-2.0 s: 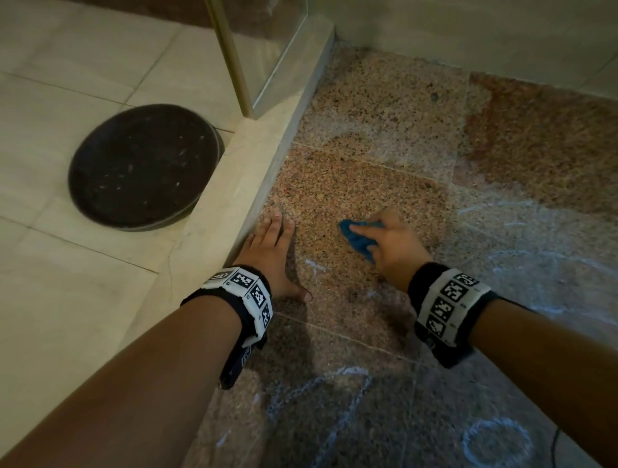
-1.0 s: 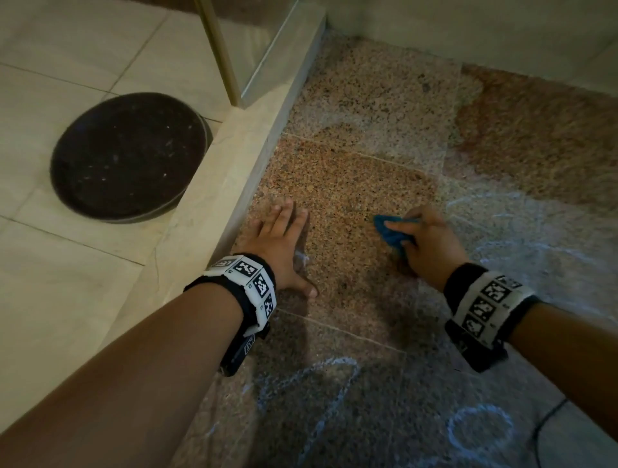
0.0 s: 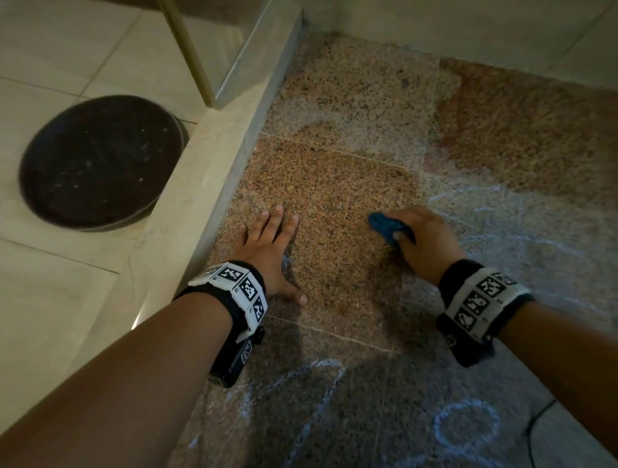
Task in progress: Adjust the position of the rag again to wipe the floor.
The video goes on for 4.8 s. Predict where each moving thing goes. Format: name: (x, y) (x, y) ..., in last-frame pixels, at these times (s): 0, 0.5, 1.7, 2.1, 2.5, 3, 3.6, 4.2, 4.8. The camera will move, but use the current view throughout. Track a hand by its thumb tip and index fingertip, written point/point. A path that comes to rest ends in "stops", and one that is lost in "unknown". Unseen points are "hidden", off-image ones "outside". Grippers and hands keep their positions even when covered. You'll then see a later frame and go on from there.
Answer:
blue rag: (387, 228) (379, 229) (300, 218) (303, 204) (277, 206) (245, 220) (231, 237) (267, 244) (265, 213)
left hand: (307, 302)/(295, 214) (307, 302)/(294, 215) (292, 243)/(289, 194) (313, 237)/(308, 201) (274, 236)/(280, 199) (239, 251)/(248, 212) (228, 270)/(233, 232) (265, 286)/(277, 247) (258, 249)/(274, 211)
right hand: (401, 229)/(387, 212) (395, 234)/(377, 223) (346, 221)/(337, 186) (344, 250)/(349, 208) (343, 250)/(349, 208) (342, 250)/(349, 208) (342, 249)/(349, 208) (342, 249)/(349, 208) (338, 239)/(353, 192)

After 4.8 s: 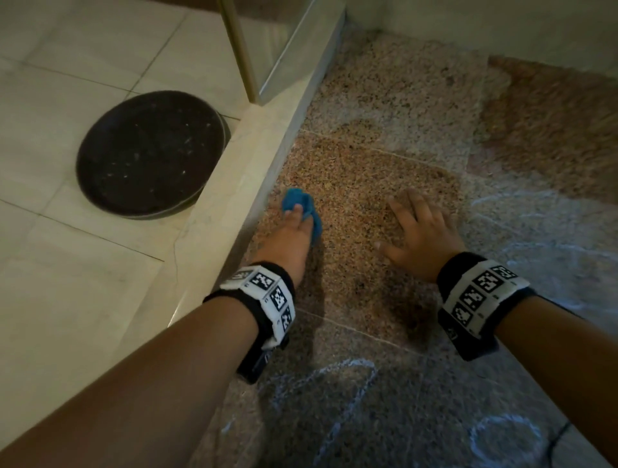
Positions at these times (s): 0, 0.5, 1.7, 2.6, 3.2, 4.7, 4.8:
blue rag: (302, 209) (298, 172) (364, 236) (348, 275) (413, 241) (475, 208) (452, 218)
left hand: (295, 244)/(311, 208) (296, 196)/(305, 164) (347, 266)/(381, 237) (331, 233)/(343, 207) (393, 272)/(386, 207) (427, 301)/(430, 216) (426, 301)/(429, 215)
right hand: (375, 239)/(392, 192) (367, 237)/(387, 190) (388, 245)/(389, 195) (355, 285)/(362, 267) (401, 258)/(419, 214) (479, 227)/(477, 204) (454, 246)/(445, 213)

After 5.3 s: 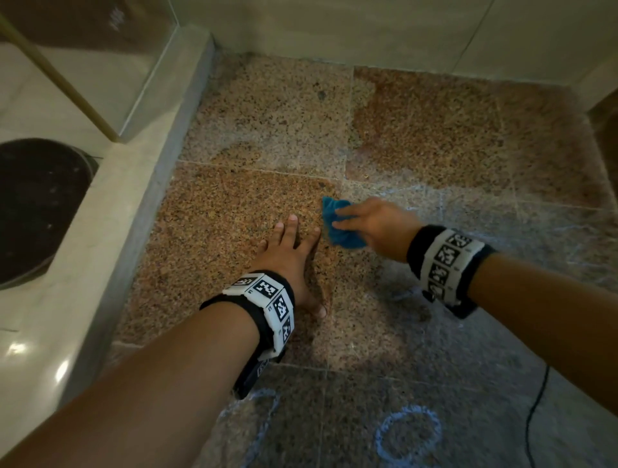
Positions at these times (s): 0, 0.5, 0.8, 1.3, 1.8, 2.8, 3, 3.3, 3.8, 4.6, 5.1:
blue rag: (341, 223) (361, 173) (341, 197) (394, 152) (356, 211) (349, 230) (432, 174) (379, 207) (437, 199) (375, 264) (380, 264)
left hand: (323, 312)/(316, 226) (322, 313)/(317, 226) (323, 312)/(317, 226) (323, 313)/(318, 226) (322, 313)/(317, 226) (323, 314)/(315, 225) (323, 314)/(316, 226) (323, 316)/(316, 226) (323, 316)/(316, 227) (341, 338)/(332, 256) (340, 339)/(333, 255)
right hand: (359, 238)/(337, 222) (368, 192)/(358, 168) (358, 213)/(337, 190) (398, 174)/(390, 145) (364, 218)/(353, 197) (376, 232)/(354, 225) (441, 187)/(435, 175) (397, 224)/(378, 208) (442, 216)/(434, 201) (383, 286)/(367, 261) (382, 290)/(365, 262)

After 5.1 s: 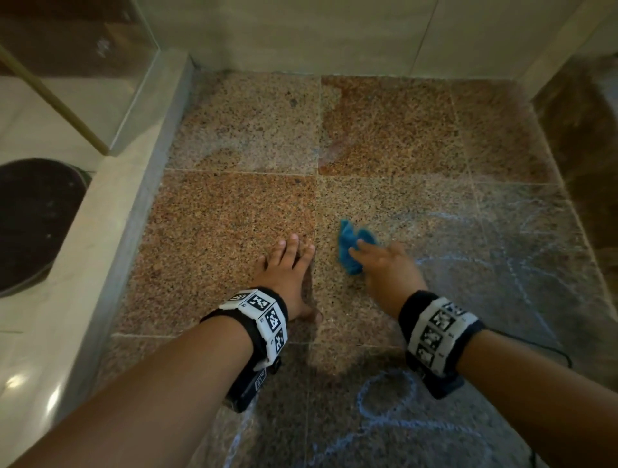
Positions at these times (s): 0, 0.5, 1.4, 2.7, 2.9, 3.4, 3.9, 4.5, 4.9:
blue rag: (353, 246) (379, 242) (339, 281) (364, 280) (386, 266) (422, 239) (406, 248) (440, 204) (468, 203)
left hand: (321, 316)/(311, 242) (321, 318)/(310, 244) (300, 327)/(308, 245) (329, 316)/(334, 239) (354, 327)/(355, 243) stops
right hand: (356, 269)/(340, 247) (391, 255)/(371, 236) (362, 290)/(339, 283) (388, 302)/(370, 289) (395, 297)/(384, 278) (431, 265)/(422, 238) (420, 256)/(397, 247) (434, 227)/(426, 208) (467, 223)/(457, 204)

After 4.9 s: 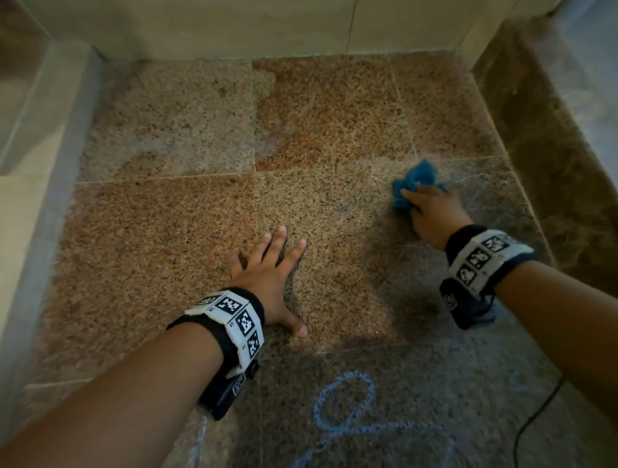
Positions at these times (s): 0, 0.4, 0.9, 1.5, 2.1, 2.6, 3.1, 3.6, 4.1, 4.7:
blue rag: (414, 186) (395, 208) (416, 202) (438, 219) (436, 233) (367, 280) (383, 268) (313, 241) (356, 281) (389, 324)
left hand: (307, 335)/(302, 241) (307, 336)/(303, 241) (308, 336)/(302, 241) (307, 335)/(302, 241) (317, 348)/(311, 252) (316, 347)/(310, 254) (315, 347)/(324, 259) (284, 347)/(277, 252) (285, 349)/(280, 250) (330, 338)/(328, 246)
right hand: (415, 208)/(404, 188) (397, 223)/(390, 200) (420, 222)/(412, 203) (444, 234)/(438, 217) (443, 248)/(437, 229) (380, 304)/(363, 282) (393, 286)/(377, 268) (319, 264)/(300, 241) (363, 319)/(340, 293) (403, 373)/(379, 347)

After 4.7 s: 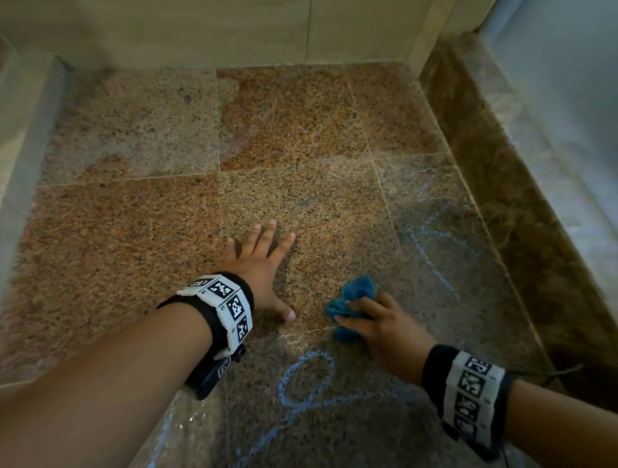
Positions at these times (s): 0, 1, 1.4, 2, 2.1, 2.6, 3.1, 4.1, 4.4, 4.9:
blue rag: (350, 306) (392, 283) (379, 299) (381, 207) (385, 192) (390, 164) (393, 168) (431, 167) (405, 183) (405, 184)
left hand: (294, 321)/(290, 236) (293, 330)/(291, 243) (303, 316)/(291, 236) (316, 290)/(306, 215) stops
right hand: (364, 350)/(340, 327) (401, 293)/(382, 268) (388, 305)/(368, 284) (387, 216)/(380, 190) (389, 199)/(388, 171) (384, 175)/(378, 164) (397, 183)/(386, 164) (442, 184)/(434, 163) (426, 196)/(406, 184) (423, 200)/(405, 185)

